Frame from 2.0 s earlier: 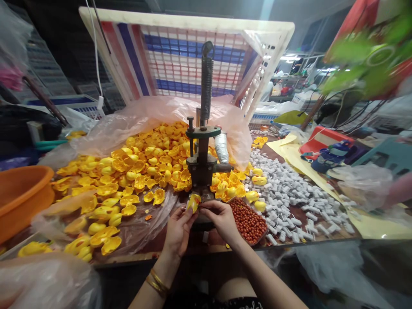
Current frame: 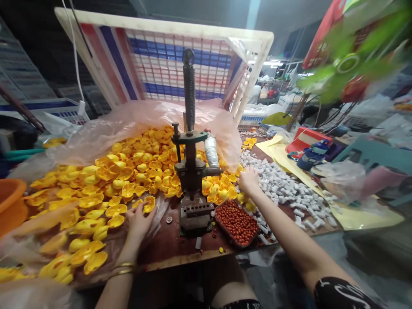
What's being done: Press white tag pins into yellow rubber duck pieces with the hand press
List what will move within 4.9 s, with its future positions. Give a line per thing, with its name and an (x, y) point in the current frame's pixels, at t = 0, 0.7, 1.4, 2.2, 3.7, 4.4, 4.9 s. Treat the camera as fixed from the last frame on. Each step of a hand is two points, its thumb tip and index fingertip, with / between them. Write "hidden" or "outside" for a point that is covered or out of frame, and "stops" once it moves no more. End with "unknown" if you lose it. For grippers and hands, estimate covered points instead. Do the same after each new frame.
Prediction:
hand press lever with red knob: (211, 151) (211, 151) (211, 151) (211, 151) (212, 150) (220, 131) (218, 133)
yellow duck piece: (145, 205) (184, 218) (185, 217) (185, 211) (190, 203) stops
white tag: hidden (201, 219) (188, 223) (179, 215) (189, 205) stops
left hand: (155, 206)/(150, 206) (183, 228)/(182, 222) (184, 227)/(184, 216) (182, 215)/(180, 212) (190, 207)/(191, 201) stops
right hand: (240, 177)/(239, 178) (203, 216)/(204, 209) (192, 231)/(186, 238) (216, 211)/(211, 212) (214, 152)/(212, 159) (218, 126)/(213, 128) (218, 115)/(212, 120)

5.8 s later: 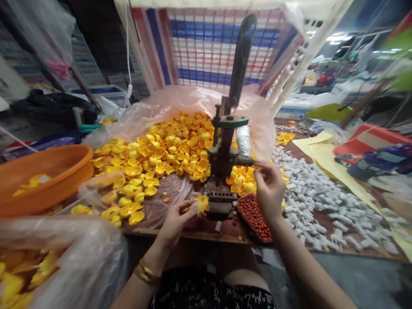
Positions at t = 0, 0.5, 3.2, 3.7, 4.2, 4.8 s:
yellow duck piece: (202, 204) (197, 261) (202, 187) hidden hidden hidden
yellow duck piece: hidden hidden hidden hidden (202, 202) (209, 219)
white tag: (196, 206) hidden (195, 188) hidden hidden hidden
white tag: hidden hidden hidden hidden (251, 183) (211, 224)
left hand: (201, 209)/(201, 204) (194, 255)/(198, 256) (199, 189)/(197, 180) (164, 186)/(160, 185) (194, 208)/(197, 200) (208, 223)/(209, 207)
right hand: (254, 172)/(253, 168) (203, 264)/(199, 259) (262, 138)/(261, 141) (267, 182)/(265, 182) (249, 189)/(248, 183) (217, 227)/(210, 217)

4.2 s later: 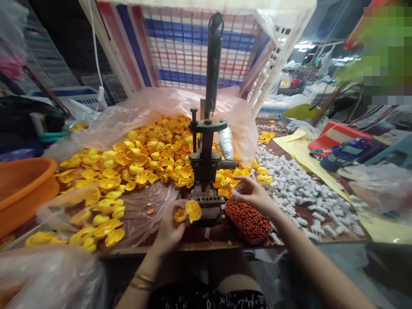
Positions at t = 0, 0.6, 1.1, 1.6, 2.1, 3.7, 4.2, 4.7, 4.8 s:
hand press lever with red knob: (226, 142) (226, 142) (226, 142) (226, 142) (226, 142) (233, 126) (226, 142) stops
yellow duck piece: (188, 212) (195, 231) (188, 211) (200, 210) (196, 210) (195, 190) hidden hidden hidden
yellow duck piece: (110, 233) (110, 233) (110, 233) (110, 233) (110, 233) (110, 233) (110, 233) (166, 220) (196, 224)
white tag: (237, 187) (198, 235) (186, 219) (194, 216) (190, 217) (197, 193) hidden hidden hidden
white tag: hidden hidden hidden hidden hidden hidden hidden (256, 190) (226, 202)
left hand: (180, 220)/(183, 210) (194, 236)/(195, 218) (193, 222)/(187, 215) (198, 214)/(197, 210) (193, 214)/(194, 210) (203, 195)/(200, 191) unknown
right hand: (234, 193)/(234, 186) (205, 238)/(197, 228) (241, 210)/(240, 215) (209, 217)/(203, 218) (207, 217)/(200, 219) (235, 104)/(226, 112) unknown

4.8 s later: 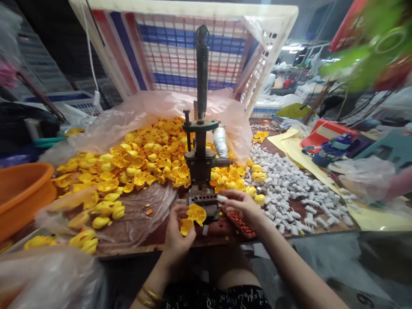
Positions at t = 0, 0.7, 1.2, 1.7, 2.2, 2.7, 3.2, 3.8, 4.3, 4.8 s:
hand press lever with red knob: (220, 142) (220, 142) (220, 142) (220, 142) (220, 142) (220, 142) (228, 119) (224, 128) (221, 132) (218, 144)
yellow duck piece: (192, 219) (192, 224) (190, 208) (191, 204) (189, 204) (194, 192) (196, 189) (194, 188) (191, 188) (175, 224)
white tag: (221, 198) (200, 216) (192, 220) (185, 210) (184, 209) (192, 194) (197, 193) (196, 193) (193, 193) (174, 222)
left hand: (192, 224)/(186, 209) (195, 229)/(194, 217) (194, 222)/(193, 213) (187, 209)/(186, 206) (187, 207)/(188, 205) (195, 197)/(195, 193) (197, 195)/(201, 192) (197, 193)/(198, 191) (194, 194)/(195, 190) (180, 221)/(183, 217)
right hand: (224, 200)/(222, 193) (199, 220)/(201, 217) (209, 211)/(210, 213) (219, 205)/(215, 205) (197, 211)/(195, 211) (202, 196)/(204, 197) (233, 109)/(228, 118) (227, 98)/(222, 109) (222, 111)/(218, 115) (196, 225)/(190, 213)

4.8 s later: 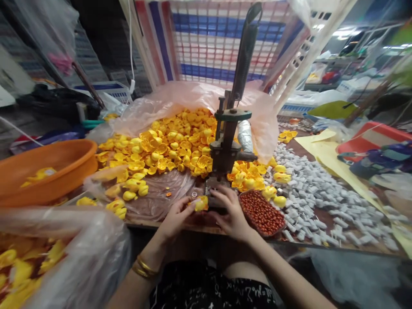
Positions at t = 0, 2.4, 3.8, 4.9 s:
yellow duck piece: hidden hidden (186, 186) (206, 207)
white tag: hidden hidden (263, 193) (209, 221)
translucent pink plastic bag: (174, 98) (162, 101) (182, 95) (182, 95)
left hand: (201, 204)/(202, 202) (159, 154)/(153, 153) (193, 183)/(181, 179) (214, 220)/(205, 205)

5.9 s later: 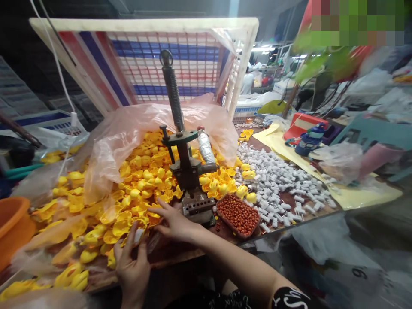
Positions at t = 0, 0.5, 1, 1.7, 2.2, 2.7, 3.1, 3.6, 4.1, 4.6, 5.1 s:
hand press lever with red knob: (205, 147) (205, 147) (205, 147) (205, 147) (209, 135) (206, 149) stops
yellow duck piece: (140, 232) (172, 216) (186, 210) (190, 202) (189, 200) hidden hidden hidden hidden hidden hidden
yellow duck piece: hidden hidden hidden hidden hidden hidden (158, 212) (192, 217) (194, 218) (189, 218) (178, 212)
white tag: (138, 236) (170, 220) (180, 217) (190, 204) hidden hidden hidden hidden hidden hidden hidden
white tag: hidden hidden hidden hidden hidden hidden hidden (213, 225) (200, 231) (194, 227) (178, 218)
left hand: (147, 237)/(142, 226) (175, 220)/(172, 216) (185, 217)/(185, 214) (193, 205)/(194, 199) (194, 203)/(193, 202) (148, 214)/(143, 199) (165, 211)/(155, 202) (193, 227)/(189, 217) (194, 229)/(192, 218) (192, 231)/(194, 219) (184, 220)/(179, 212)
right hand: (158, 230)/(151, 214) (231, 207)/(227, 209) (195, 218)/(192, 219) (210, 167)/(209, 171) (209, 128)/(206, 134) (256, 187)/(256, 188) (264, 197)/(260, 196) (213, 214)/(216, 212) (199, 219)/(211, 222) (214, 216)/(217, 221) (236, 206)/(235, 209)

